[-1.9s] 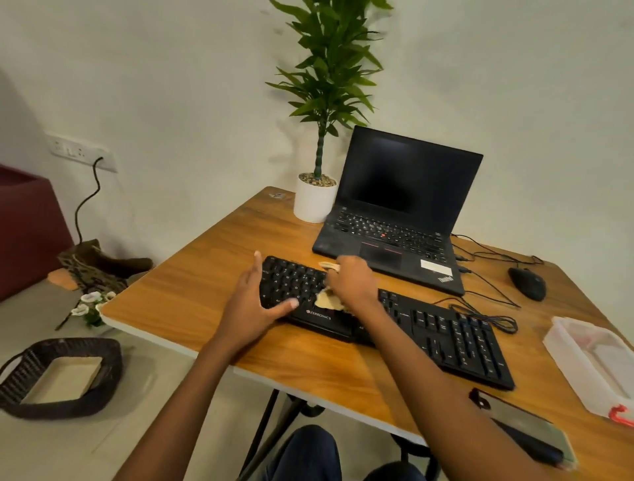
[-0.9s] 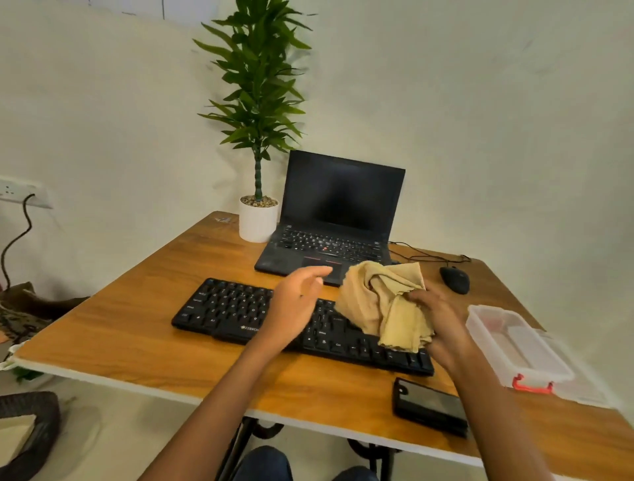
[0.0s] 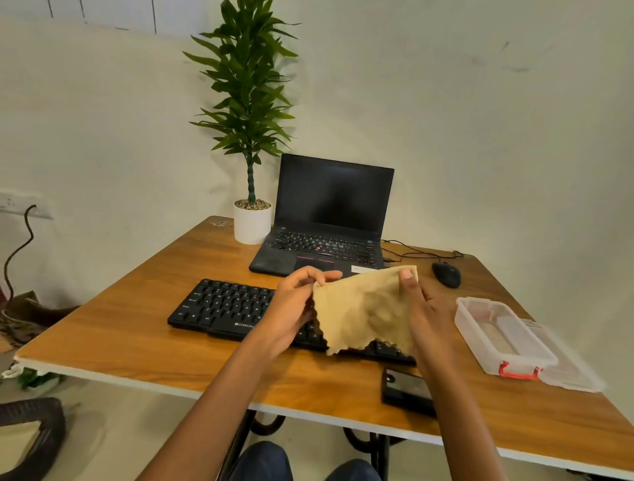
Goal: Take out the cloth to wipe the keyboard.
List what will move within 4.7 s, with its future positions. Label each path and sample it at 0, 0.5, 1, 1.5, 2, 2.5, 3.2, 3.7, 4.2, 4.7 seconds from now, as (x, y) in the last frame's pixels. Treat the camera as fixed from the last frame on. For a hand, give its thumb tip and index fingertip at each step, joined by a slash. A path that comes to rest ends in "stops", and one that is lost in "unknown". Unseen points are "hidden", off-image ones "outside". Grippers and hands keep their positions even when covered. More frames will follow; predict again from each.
yellow cleaning cloth: (365, 310) (346, 313) (355, 310) (308, 305) (275, 291) (239, 249) (294, 344) (291, 303) (421, 337) (296, 326)
left hand: (321, 282)/(327, 286) (331, 283)/(327, 288) (292, 270)/(299, 270) (284, 307)/(273, 308) (255, 280)/(266, 274) (206, 327)/(179, 291) (208, 321)/(180, 287) (285, 333)/(252, 280) (287, 334)/(260, 285) (284, 333)/(265, 285)
right hand: (407, 266)/(393, 278) (369, 265)/(366, 290) (352, 289)/(355, 287) (316, 273)/(310, 279) (287, 317)/(273, 267) (240, 262)/(240, 270) (303, 326)/(279, 325) (307, 304)/(288, 297) (441, 334)/(421, 331) (292, 312)/(290, 315)

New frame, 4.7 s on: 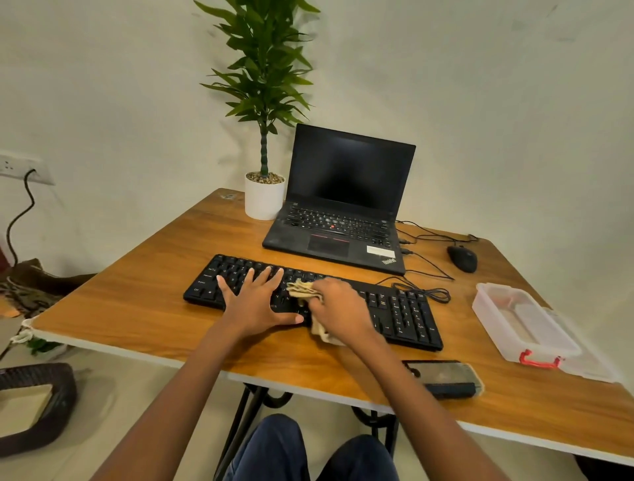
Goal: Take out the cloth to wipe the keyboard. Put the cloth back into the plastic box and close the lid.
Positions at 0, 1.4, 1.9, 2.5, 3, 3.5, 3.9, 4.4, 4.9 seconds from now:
yellow cleaning cloth: (313, 305) (304, 354) (304, 354) (301, 354) (301, 354) (301, 354) (302, 358) (366, 331) (557, 282)
black external keyboard: (312, 300) (312, 300) (312, 300) (314, 300) (328, 280) stops
left hand: (303, 313)/(282, 263) (288, 324)/(293, 318) (279, 331)/(290, 326) (250, 312)/(254, 281) (276, 285)/(274, 265) (279, 280)/(278, 261) (310, 350)/(313, 325) (368, 334)/(367, 321) (502, 287)/(502, 275)
right hand: (312, 292)/(309, 295) (327, 336)/(329, 332) (337, 345)/(337, 345) (361, 321)/(359, 304) (373, 300)/(369, 287) (370, 298)/(369, 282) (316, 358)/(325, 343) (386, 330)/(387, 302) (560, 272)/(553, 268)

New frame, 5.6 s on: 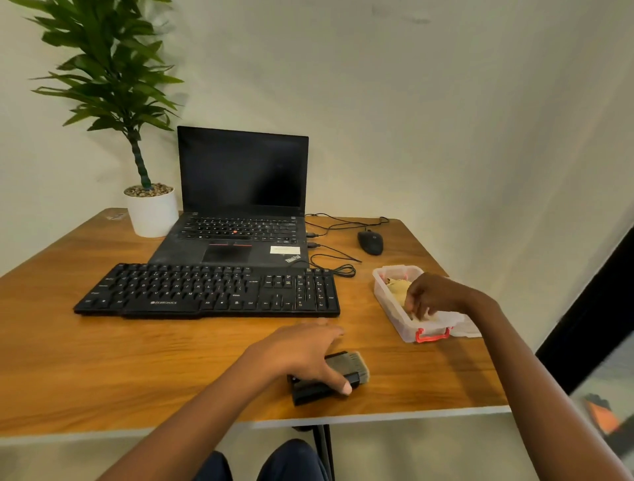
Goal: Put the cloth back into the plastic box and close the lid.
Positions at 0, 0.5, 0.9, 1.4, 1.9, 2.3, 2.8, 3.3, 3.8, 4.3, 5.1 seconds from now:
yellow cleaning cloth: (400, 293) (402, 307) (402, 307) (402, 307) (402, 307) (402, 307) (402, 307) (402, 307) (402, 307) hidden hidden
black retractable cleaning brush: (329, 378) (343, 329) (343, 325) (336, 324) (334, 332) (339, 329) (412, 290) (409, 294) stops
clear plastic box lid: (462, 319) (462, 319) (462, 319) (462, 319) (462, 319) (462, 319) (462, 319) (465, 308) (420, 269) (417, 287) (418, 291)
left hand: (351, 384)/(349, 328) (358, 347)/(349, 298) (345, 299)/(362, 300) (336, 293)/(355, 296) (340, 300)/(356, 296) (344, 293)/(360, 291) (386, 289)/(393, 276) (438, 332)/(396, 284) (397, 307)/(387, 281) (395, 294)/(392, 279) (426, 324)/(430, 303)
right hand: (418, 309)/(405, 310) (389, 303)/(383, 294) (353, 317)/(344, 302) (341, 319)/(343, 298) (340, 303)/(335, 300) (347, 310)/(352, 297) (396, 284)/(409, 275) (486, 321)/(501, 335) (418, 279)/(428, 273) (392, 308)/(395, 299) (433, 329)/(449, 320)

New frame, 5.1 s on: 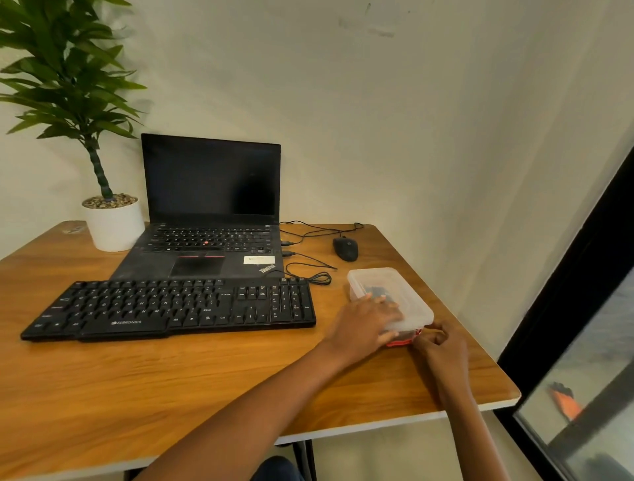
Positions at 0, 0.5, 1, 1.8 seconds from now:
left hand: (400, 329)/(403, 308) (409, 332)/(403, 309) (404, 319)/(403, 312) (401, 315)/(402, 309)
right hand: (407, 333)/(423, 323) (429, 328)/(425, 327) (401, 278)/(398, 284) (382, 262)/(375, 264)

